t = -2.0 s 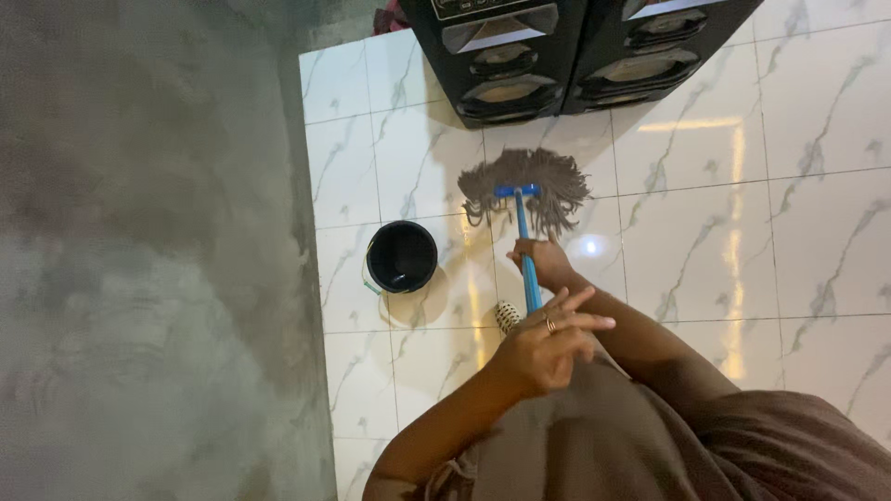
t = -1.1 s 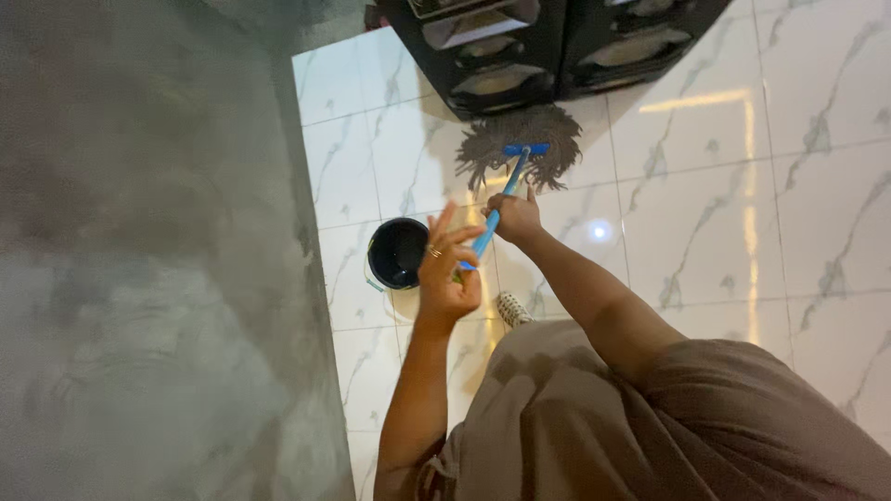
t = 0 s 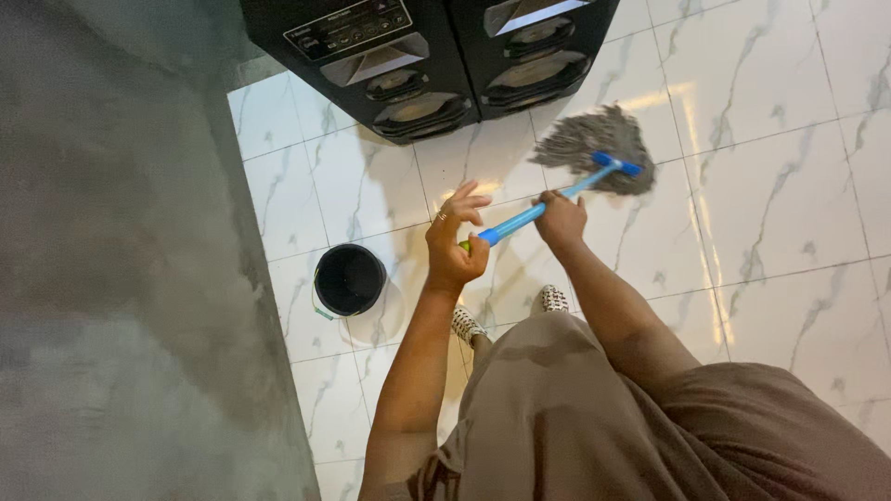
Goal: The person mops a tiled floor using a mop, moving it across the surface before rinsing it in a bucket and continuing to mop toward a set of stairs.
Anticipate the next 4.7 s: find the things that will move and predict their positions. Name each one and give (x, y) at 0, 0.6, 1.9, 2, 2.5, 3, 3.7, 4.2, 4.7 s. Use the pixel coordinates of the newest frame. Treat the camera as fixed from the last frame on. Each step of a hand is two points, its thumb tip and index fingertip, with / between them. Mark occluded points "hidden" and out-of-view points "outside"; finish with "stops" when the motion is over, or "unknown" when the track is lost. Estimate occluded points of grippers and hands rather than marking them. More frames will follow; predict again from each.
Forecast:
string mop with blue handle: (589, 180) (597, 173) (393, 222) (406, 213) (497, 187) (616, 146) (516, 172) (413, 204) (407, 207)
left hand: (472, 233)/(476, 223) (510, 250)/(537, 239) (343, 334)/(361, 315) (351, 329)/(372, 315) (414, 280)/(441, 277) (543, 257)/(568, 250) (474, 288)/(489, 256) (392, 306)/(398, 282) (315, 310)/(326, 280)
right hand: (534, 203)/(539, 205) (545, 221)/(537, 210) (392, 275)/(405, 268) (400, 270)/(412, 263) (462, 236)/(473, 233) (559, 209)/(571, 188) (492, 235)/(487, 208) (414, 265)/(418, 253) (385, 256)/(396, 250)

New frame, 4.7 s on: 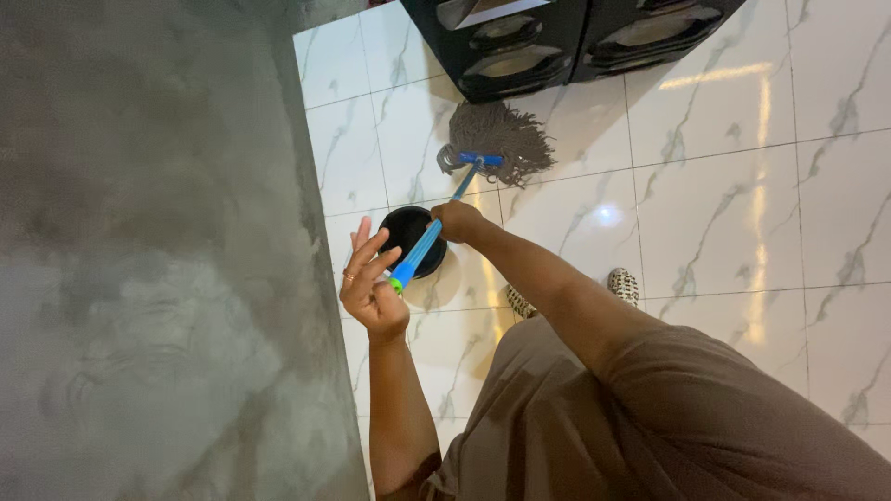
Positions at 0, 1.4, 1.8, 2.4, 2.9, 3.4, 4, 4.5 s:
string mop with blue handle: (468, 180) (728, 129) (649, 133) (472, 192) (434, 206) (493, 172) (643, 135) (654, 131)
left hand: (383, 282)/(398, 252) (649, 226)/(674, 230) (616, 260)/(653, 243) (466, 301)/(477, 267) (366, 309)/(352, 269) (410, 269)/(407, 224) (532, 222)/(548, 184) (593, 231)/(598, 222)
right hand: (429, 229)/(440, 225) (628, 192)/(647, 182) (585, 200)/(587, 181) (461, 243)/(461, 237) (410, 253)/(421, 246) (453, 218)/(464, 214) (560, 187)/(571, 184) (569, 206)/(587, 188)

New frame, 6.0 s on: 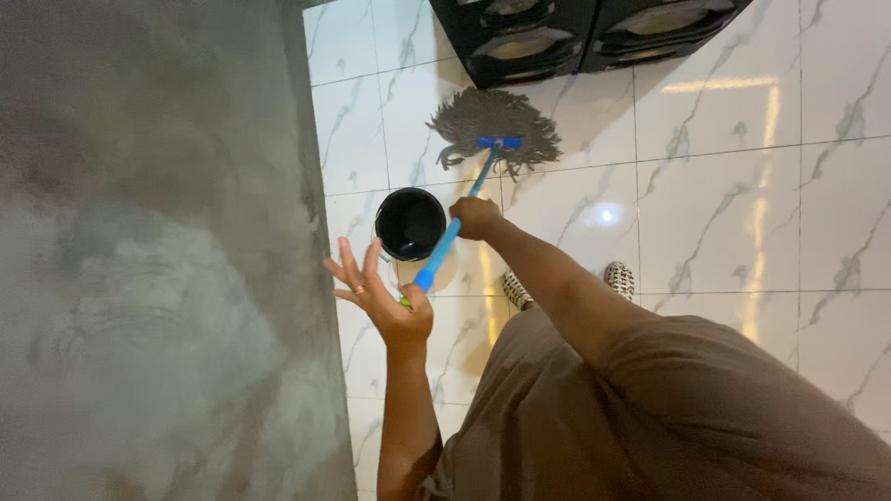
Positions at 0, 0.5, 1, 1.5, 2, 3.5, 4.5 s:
string mop with blue handle: (487, 167) (592, 135) (741, 123) (756, 129) (620, 135) (615, 126) (745, 132)
left hand: (405, 287)/(376, 240) (506, 239)/(497, 178) (653, 219)/(678, 179) (696, 216)/(699, 219) (634, 264)/(642, 250) (486, 246)/(492, 236) (691, 221)/(685, 236)
right hand: (456, 229)/(459, 222) (535, 196)/(537, 190) (635, 193)/(648, 186) (637, 199)/(649, 173) (550, 213)/(558, 202) (523, 194)/(534, 197) (635, 201)/(647, 171)

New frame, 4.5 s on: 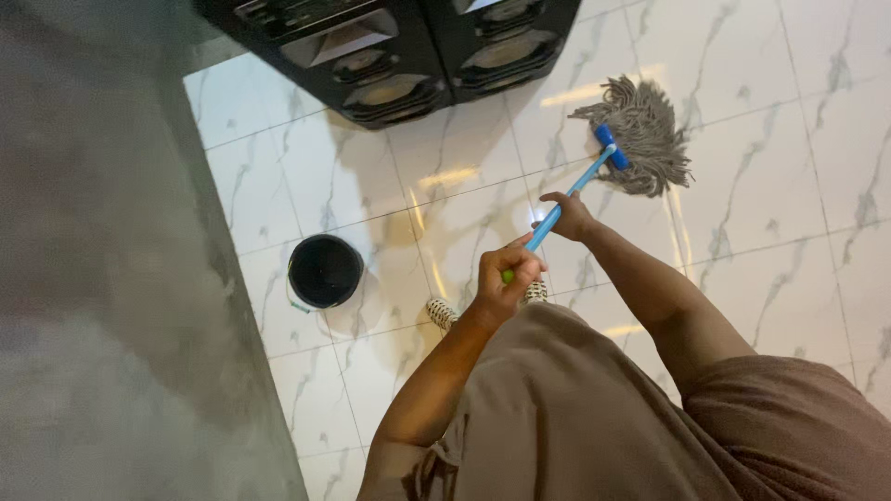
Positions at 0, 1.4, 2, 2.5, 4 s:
string mop with blue handle: (596, 166) (355, 262) (425, 226) (546, 177) (373, 207)
left hand: (531, 263)/(535, 276) (363, 364)/(362, 332) (381, 346)/(384, 322) (466, 278)/(477, 255) (340, 284)/(355, 279)
right hand: (535, 230)/(543, 200) (391, 300)/(395, 290) (421, 269)/(430, 263) (498, 219)/(508, 217) (381, 253)/(378, 245)

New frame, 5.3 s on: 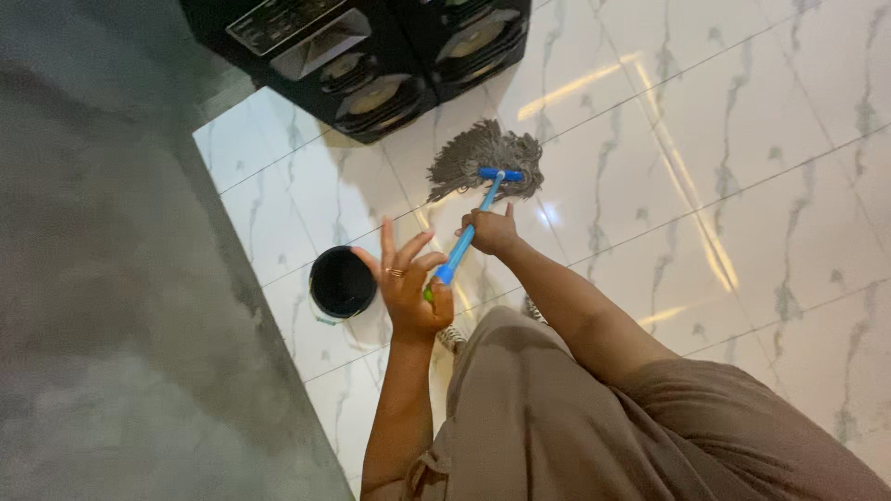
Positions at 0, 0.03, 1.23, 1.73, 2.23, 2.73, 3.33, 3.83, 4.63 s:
string mop with blue handle: (491, 193) (496, 190) (573, 161) (448, 240) (393, 271) (438, 250) (580, 146) (648, 134) (467, 234)
left hand: (438, 275)/(443, 264) (446, 275)/(452, 263) (539, 273)/(553, 273) (421, 343)/(436, 321) (362, 337)/(374, 315) (385, 348)/(392, 345) (516, 269)/(523, 257) (604, 243)/(605, 242) (484, 315)/(513, 305)
right hand: (457, 234)/(468, 231) (463, 231)/(473, 228) (527, 226)/(537, 212) (437, 283)/(427, 271) (387, 298)/(389, 289) (414, 292)/(424, 288) (526, 212)/(534, 207) (568, 209)/(581, 191) (464, 277)/(459, 264)

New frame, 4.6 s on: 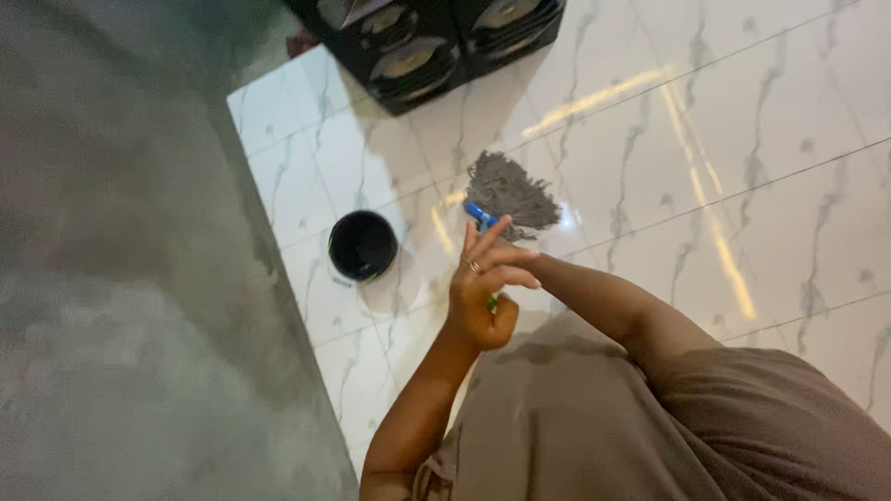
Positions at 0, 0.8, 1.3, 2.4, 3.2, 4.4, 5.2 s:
string mop with blue handle: (484, 221) (467, 230) (589, 178) (559, 184) (418, 247) (561, 155) (601, 136)
left hand: (497, 296)/(528, 287) (390, 331)/(395, 338) (487, 291)/(494, 283) (516, 276)/(536, 267) (414, 310)/(429, 288) (507, 258)/(522, 247) (544, 200)/(576, 183)
right hand: (473, 269)/(470, 256) (427, 279)/(440, 277) (518, 240)/(524, 239) (504, 246)/(514, 232) (418, 281)/(415, 267) (523, 209)/(531, 203) (546, 192)/(538, 175)

